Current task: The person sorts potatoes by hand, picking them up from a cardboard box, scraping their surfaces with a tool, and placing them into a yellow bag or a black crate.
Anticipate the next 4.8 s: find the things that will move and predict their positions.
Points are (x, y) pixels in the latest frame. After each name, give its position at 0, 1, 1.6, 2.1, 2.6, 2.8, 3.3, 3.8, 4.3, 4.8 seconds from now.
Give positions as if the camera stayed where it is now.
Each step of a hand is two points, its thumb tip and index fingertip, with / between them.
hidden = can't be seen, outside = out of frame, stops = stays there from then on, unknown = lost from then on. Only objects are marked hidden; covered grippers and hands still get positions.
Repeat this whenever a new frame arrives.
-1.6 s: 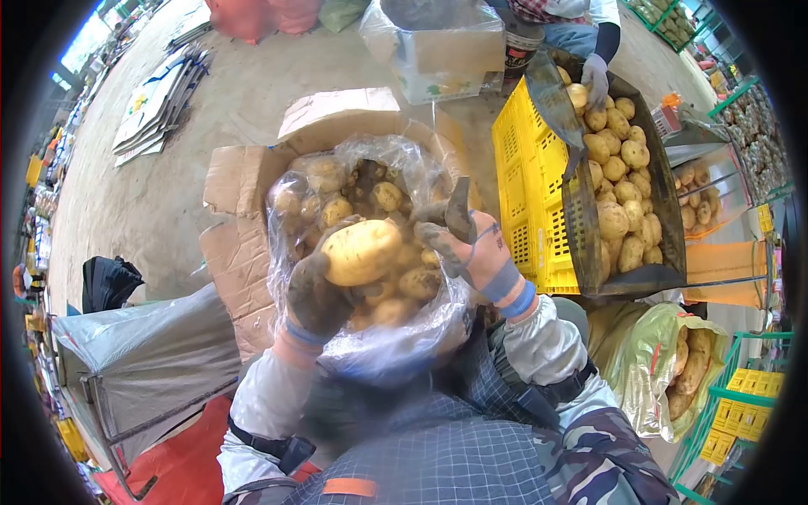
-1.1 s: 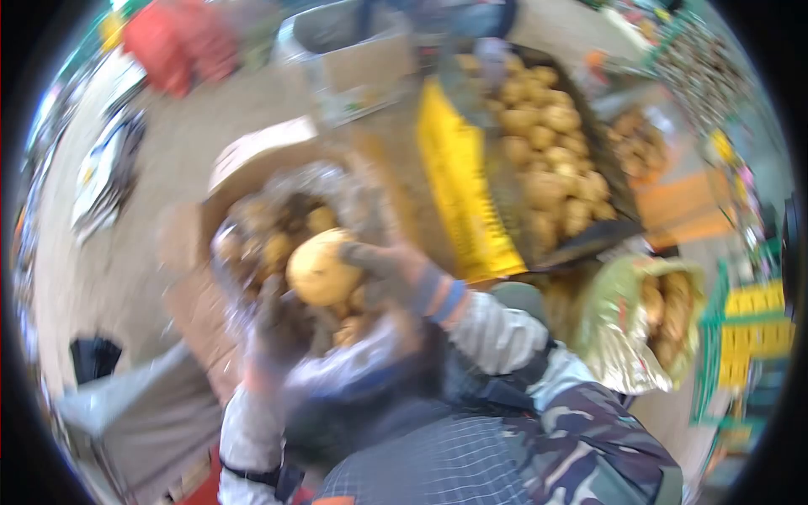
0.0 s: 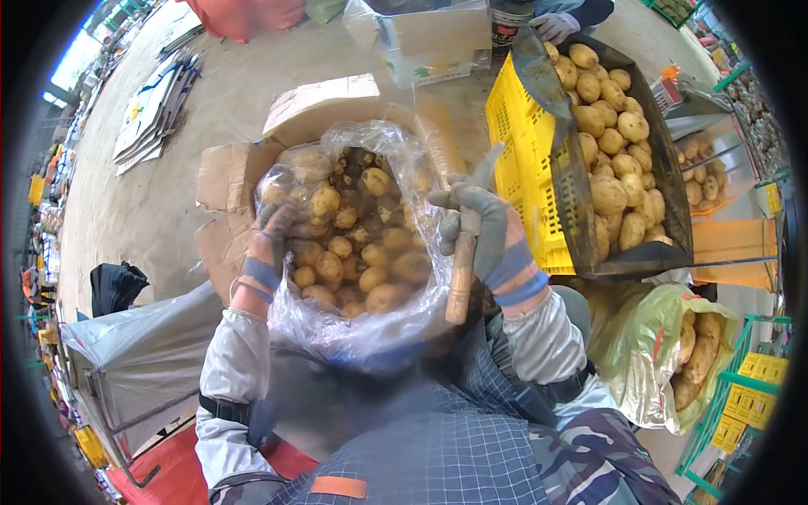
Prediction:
wooden-handled knife: (471, 227) (428, 201) (375, 233) (431, 216) (560, 235) (678, 240) (548, 177) (403, 259) (408, 216) (396, 225)
small yellow potato: hidden (336, 197) (331, 232) (400, 158) (553, 167) (702, 172) hidden hidden hidden hidden
dirt-speckled yellow potato: hidden hidden hidden hidden (350, 243) (359, 239) (338, 255) (331, 254) (340, 228) (343, 219)
left hand: (292, 213)/(301, 208) (302, 166)/(352, 178) (291, 213)/(339, 225) (345, 219)/(335, 182) (360, 262)/(344, 218) (368, 254)/(357, 224) (322, 264)/(349, 232) (286, 223)/(348, 230) (305, 210)/(353, 211) (301, 224)/(334, 201)
right hand: (460, 196)/(448, 180) (408, 206)/(403, 187) (340, 247)/(345, 199) (440, 139)/(401, 149) (586, 178)/(556, 172) (724, 208)/(707, 185) (517, 161)/(509, 144) (374, 272)/(378, 244) (388, 233)/(395, 200) (376, 247)/(367, 212)

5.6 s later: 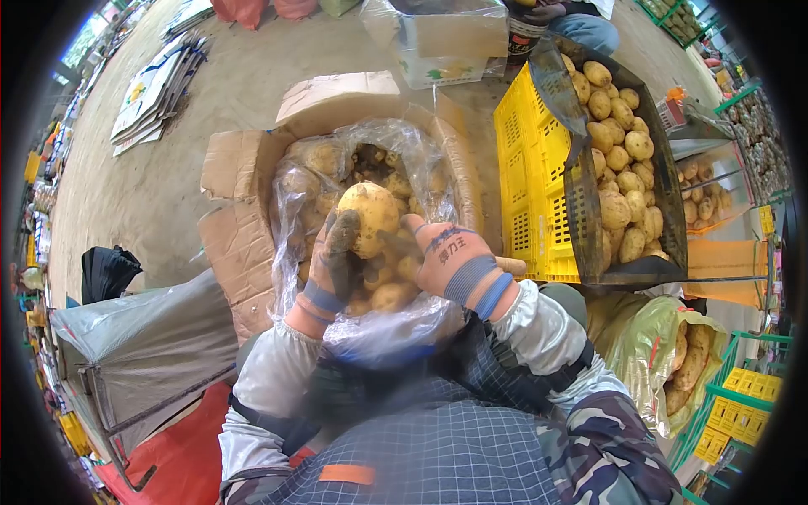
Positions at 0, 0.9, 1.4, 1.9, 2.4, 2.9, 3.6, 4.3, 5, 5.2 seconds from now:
wooden-handled knife: (442, 250) (442, 249) (438, 259) (442, 238) (460, 232) (454, 249) (433, 214) (454, 238) (455, 250) (461, 237)
dirt-speckled yellow potato: (369, 218) (363, 224) (365, 222) (361, 228) (373, 225) (378, 226) (383, 221) (382, 211) stops
left hand: (346, 214)/(369, 204) (324, 207)/(377, 209) (324, 207)/(379, 207) (339, 228)/(364, 216) (366, 230)/(372, 194) (383, 248)/(372, 196) (362, 235)/(378, 191) (378, 243)/(369, 182) stops
right hand: (424, 252)/(421, 222) (417, 250)/(419, 222) (412, 258)/(413, 243) (410, 244)/(416, 224) (429, 237)/(429, 211) (430, 244)/(429, 231) (409, 226)/(410, 202) (423, 244)/(432, 204) (422, 252)/(428, 219) (426, 238)/(430, 208)

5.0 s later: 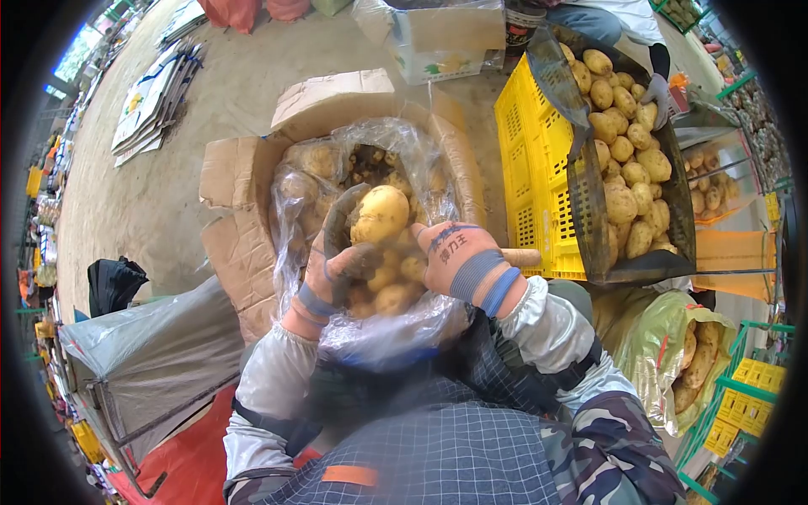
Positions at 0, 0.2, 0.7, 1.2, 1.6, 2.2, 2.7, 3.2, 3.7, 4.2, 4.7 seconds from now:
wooden-handled knife: (457, 252) (463, 240) (451, 237) (453, 247) (430, 222) (435, 241) (424, 219) (430, 214) (423, 235) (417, 242) (445, 281)
dirt-speckled yellow potato: (380, 216) (380, 218) (362, 230) (361, 234) (380, 227) (366, 231) (367, 226) (366, 229) (364, 229) (360, 239) (386, 256)
left hand: (372, 251)/(364, 191) (369, 253)/(363, 189) (361, 270)/(363, 202) (368, 275)/(363, 206) (381, 274)/(364, 185) (377, 268)/(361, 191) (375, 260)/(356, 187) (381, 261)/(355, 188) (371, 267)/(346, 192) (309, 224)/(329, 209) (334, 258)/(348, 232)
right hand: (423, 257)/(429, 221) (427, 242)/(430, 210) (426, 244)/(417, 205) (422, 264)/(410, 227) (407, 244)/(404, 196) (417, 255)/(415, 215) (405, 230)/(410, 194) (405, 213)/(406, 197) (388, 242)/(382, 204) (379, 251)/(379, 202) (411, 268)/(395, 243)

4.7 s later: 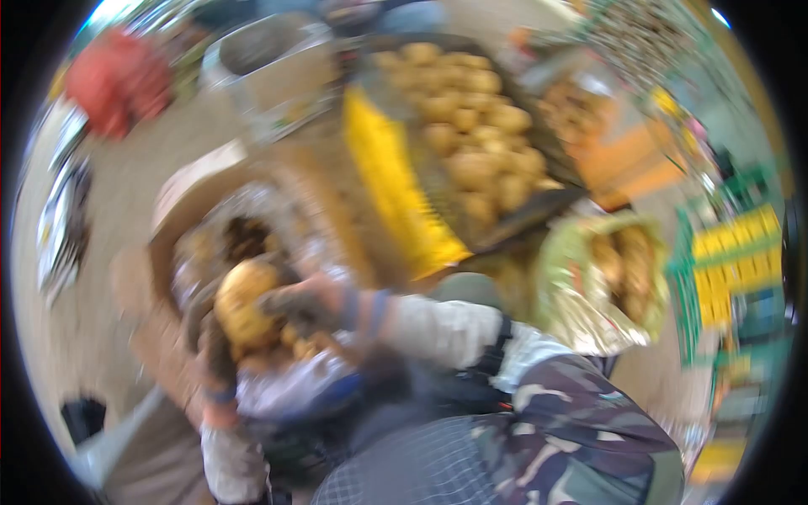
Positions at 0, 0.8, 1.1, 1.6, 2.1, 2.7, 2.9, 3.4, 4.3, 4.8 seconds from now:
wooden-handled knife: (307, 307) (648, 327) (650, 326) (446, 280) (326, 257) (298, 289) (287, 292) (288, 297) (292, 274) (307, 292)
dirt-speckled yellow potato: (250, 303) (633, 306) hidden hidden hidden hidden hidden hidden hidden hidden
large oval potato: (309, 344) (309, 344) (309, 344) (309, 344) (316, 335) (256, 310) (253, 314) (243, 296) (241, 289) (253, 296)
left hand: (214, 319)/(221, 295) (259, 343)/(265, 324) (222, 341)/(232, 326) (264, 341)/(261, 329) (323, 329)/(295, 331) (230, 309)/(244, 292) (224, 315)/(231, 297) (250, 317)/(203, 266) (205, 294)/(222, 269) (219, 307)/(247, 284)
right hand: (269, 305)/(257, 290) (635, 321)/(654, 303) (636, 328)/(651, 301) (416, 270)/(411, 239) (310, 260)/(306, 234) (266, 309)/(262, 286) (256, 303)/(250, 287) (256, 275)/(255, 293) (255, 265)/(256, 264) (279, 315)/(276, 287)

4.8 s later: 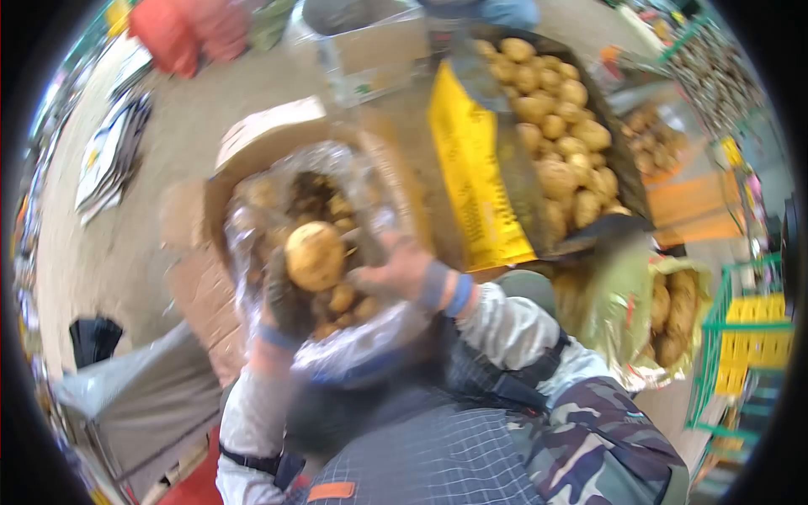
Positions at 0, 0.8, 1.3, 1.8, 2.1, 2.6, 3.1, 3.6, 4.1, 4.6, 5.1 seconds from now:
wooden-handled knife: (376, 263) (604, 197) (413, 222) (393, 204) (380, 212) (359, 263) (364, 262) (366, 264) (353, 233) (405, 256) (592, 236)
large oval potato: (316, 255) (624, 179) (623, 189) stops
medium golden potato: hidden hidden hidden (247, 216) (254, 218) (287, 266) (293, 268) (296, 266) (287, 262) (354, 238) (590, 191)
clear plastic liner bag: (322, 259) (322, 259) (322, 259) (287, 254) (298, 256) stops
left hand: (279, 260)/(313, 242) (304, 267)/(323, 255) (314, 296)/(307, 271) (186, 235)/(174, 210) (254, 238)/(253, 204) (311, 291)/(286, 234) (312, 287)/(284, 244) (318, 287)/(285, 242) (250, 242)/(298, 253) (299, 268)/(320, 286) (273, 206)/(248, 172)
right hand: (343, 281)/(343, 252) (630, 168)/(622, 165) (383, 191)/(377, 209) (352, 198)/(353, 203) (341, 217)/(345, 209) (326, 278)/(325, 252) (341, 280)/(336, 248) (345, 282)/(336, 251) (331, 250)/(327, 220) (371, 237)/(366, 232) (610, 194)/(596, 187)

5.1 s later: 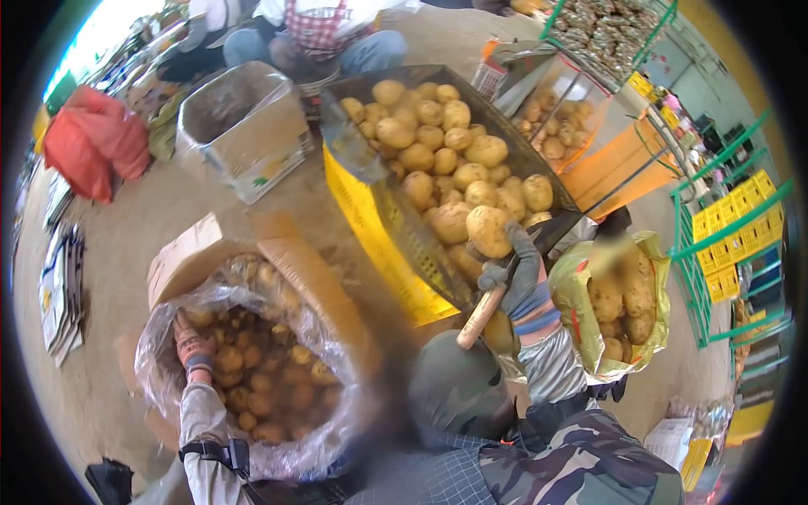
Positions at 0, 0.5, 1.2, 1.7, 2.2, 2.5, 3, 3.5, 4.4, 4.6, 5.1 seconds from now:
wooden-handled knife: (505, 280) (458, 269) (278, 398) (309, 391) (312, 366) (307, 367) (286, 395) (302, 382) (503, 229) (474, 246) (323, 372)
large muddy potato: (197, 316) (201, 331) (224, 444) (224, 424) (227, 415) (224, 413) (214, 411) (211, 408) (506, 173) (508, 160) hidden
left hand: (211, 336)/(178, 311) (208, 345)/(182, 331) (235, 469)/(218, 406) (260, 443)/(222, 395) (266, 429)/(216, 389) (254, 433)/(218, 385) (249, 433)/(189, 381) (243, 430)/(200, 379) (241, 416)/(249, 393) (270, 412)/(275, 395) (273, 395)/(255, 375)
right hand: (510, 229)/(496, 225) (452, 208)/(430, 210) (259, 407)/(230, 384) (289, 411)/(271, 372) (288, 395)/(281, 362) (285, 390)/(277, 363) (259, 406)/(236, 373) (281, 398)/(268, 367) (510, 181)/(501, 175) (466, 195)/(451, 190) (280, 373)/(281, 360)

